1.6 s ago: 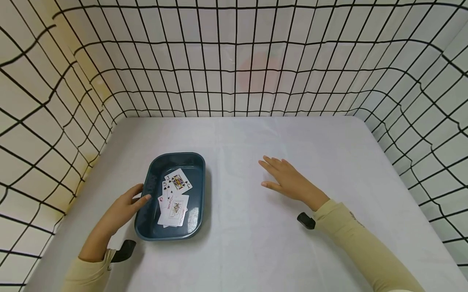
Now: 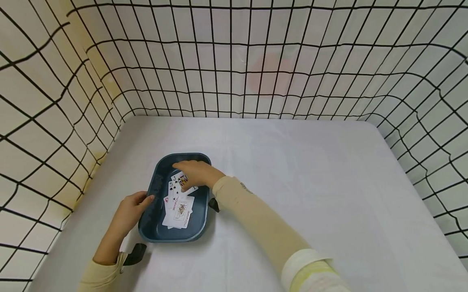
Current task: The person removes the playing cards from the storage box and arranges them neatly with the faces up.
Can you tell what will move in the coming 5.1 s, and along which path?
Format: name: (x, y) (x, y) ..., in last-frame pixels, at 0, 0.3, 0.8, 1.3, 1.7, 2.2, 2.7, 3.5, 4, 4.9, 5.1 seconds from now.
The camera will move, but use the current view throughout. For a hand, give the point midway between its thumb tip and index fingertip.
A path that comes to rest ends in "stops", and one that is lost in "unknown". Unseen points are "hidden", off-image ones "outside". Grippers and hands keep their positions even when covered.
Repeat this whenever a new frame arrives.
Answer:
dark blue plastic storage box: (175, 197) (176, 197) (177, 197) (178, 197) (177, 197) (185, 197) (196, 198) stops
jack of clubs card: (184, 182) (184, 182) (182, 184) (186, 186) (181, 182) (230, 158) (249, 175) stops
five of spades card: (174, 190) (174, 190) (174, 190) (174, 190) (174, 190) (174, 190) (174, 190) (174, 190) (174, 190) (193, 189) (193, 187)
left hand: (157, 194) (158, 194) (158, 194) (158, 194) (159, 194) (164, 194) (176, 197) stops
right hand: (180, 177) (175, 173) (180, 184) (184, 182) (179, 170) (232, 148) (249, 167) (231, 153) (185, 165) (193, 186) (191, 179)

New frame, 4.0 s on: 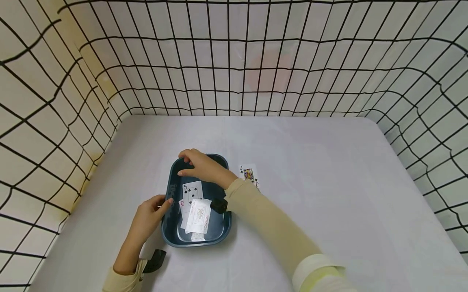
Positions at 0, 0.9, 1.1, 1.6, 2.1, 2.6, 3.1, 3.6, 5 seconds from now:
five of spades card: (192, 191) (191, 190) (190, 188) (219, 165) (269, 169) (270, 174) stops
joker card: (199, 216) (199, 216) (199, 216) (199, 216) (199, 216) (199, 216) (199, 216) (199, 216) (189, 197)
right hand: (184, 165) (192, 186) (190, 179) (219, 150) (269, 157) (269, 164) (264, 158) (215, 157) (193, 187)

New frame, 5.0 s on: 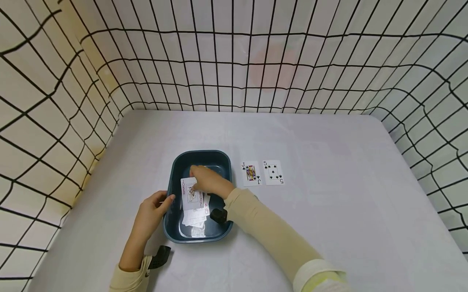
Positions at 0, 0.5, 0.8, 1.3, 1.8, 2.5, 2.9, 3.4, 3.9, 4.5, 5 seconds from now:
joker card: (192, 194) (214, 167) (259, 163) (295, 170) stops
queen of diamonds card: (198, 199) (198, 199) (198, 199) (198, 199) (198, 199) (198, 199) (198, 199) (198, 201) (197, 195) (208, 177) (277, 164)
right hand: (195, 184) (216, 154) (260, 150) (297, 160) (296, 160) (248, 142) (200, 155) (196, 192) (197, 189) (205, 166) (275, 151)

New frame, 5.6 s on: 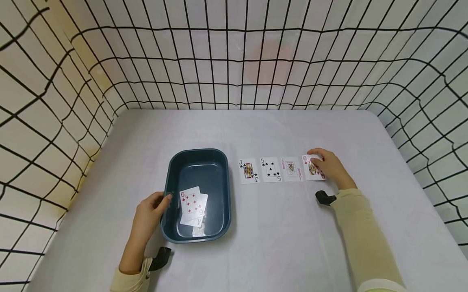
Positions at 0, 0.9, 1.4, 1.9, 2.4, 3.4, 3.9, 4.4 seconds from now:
six of diamonds card: (191, 203) (191, 203) (191, 203) (191, 203) (188, 203) (207, 174) (288, 165) (333, 167)
right hand: (312, 156) (302, 149) (234, 146) (185, 165) (193, 193) (211, 160) (289, 151) (335, 154)

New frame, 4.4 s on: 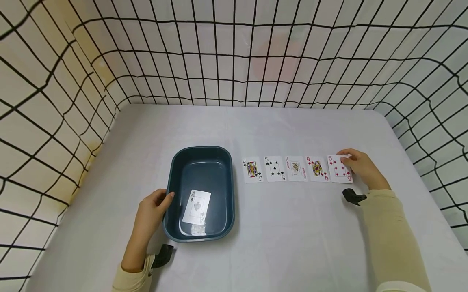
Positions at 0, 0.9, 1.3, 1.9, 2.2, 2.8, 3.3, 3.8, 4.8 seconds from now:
ace of spades card: (197, 207) (197, 207) (197, 207) (197, 207) (197, 207) (197, 207) (196, 213) (195, 202) (287, 165)
right hand: (341, 155) (339, 156) (317, 145) (252, 134) (214, 145) (185, 187) (195, 198) (191, 186) (282, 150)

